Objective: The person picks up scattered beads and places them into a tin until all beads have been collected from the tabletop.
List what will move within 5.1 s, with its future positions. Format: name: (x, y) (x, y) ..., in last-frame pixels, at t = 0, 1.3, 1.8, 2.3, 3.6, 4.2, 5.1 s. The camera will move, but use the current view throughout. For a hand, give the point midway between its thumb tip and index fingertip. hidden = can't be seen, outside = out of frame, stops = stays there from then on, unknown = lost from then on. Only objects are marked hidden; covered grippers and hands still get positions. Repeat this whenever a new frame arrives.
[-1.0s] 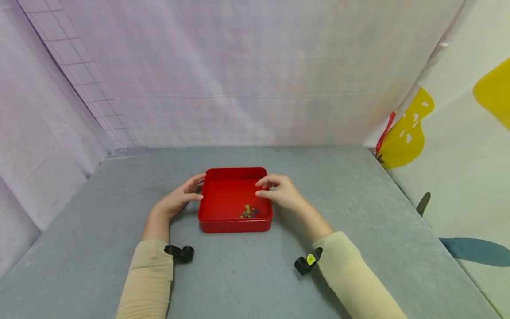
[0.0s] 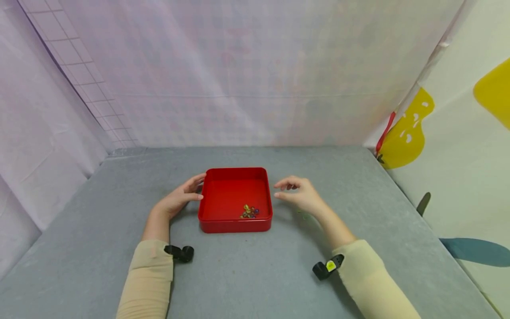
right hand: (282, 190) (302, 195) (309, 199) (311, 209) (311, 215) stops

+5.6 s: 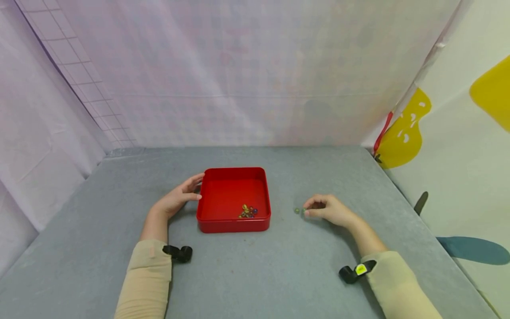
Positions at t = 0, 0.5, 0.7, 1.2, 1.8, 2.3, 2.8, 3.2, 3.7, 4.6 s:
green glass bead: (304, 211) (299, 204) (296, 202) (282, 197) (267, 194) (260, 191) (255, 190) (253, 189) (238, 210) (238, 210)
right hand: (310, 209) (306, 204) (302, 201) (288, 197) (276, 193) (269, 191) (264, 189) (262, 188) (263, 188) (270, 187)

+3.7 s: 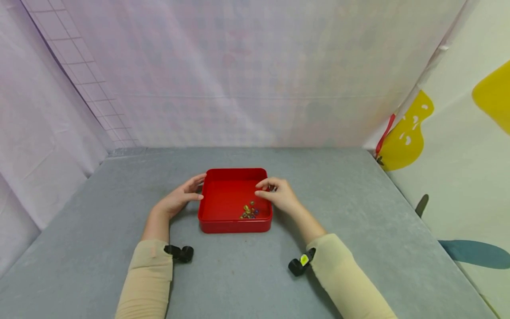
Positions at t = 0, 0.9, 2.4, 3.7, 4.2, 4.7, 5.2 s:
right hand: (264, 189) (272, 188) (299, 197) (304, 210) stops

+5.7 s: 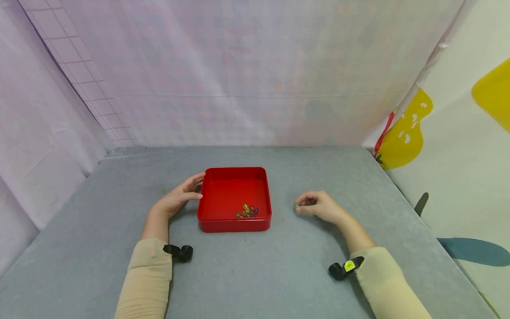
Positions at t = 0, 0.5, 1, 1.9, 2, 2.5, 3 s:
green glass bead: (296, 206) (294, 203) (289, 198) (270, 192) (268, 192) (259, 191) (256, 190)
right hand: (303, 206) (301, 202) (296, 198) (277, 192) (275, 192) (267, 191) (263, 191)

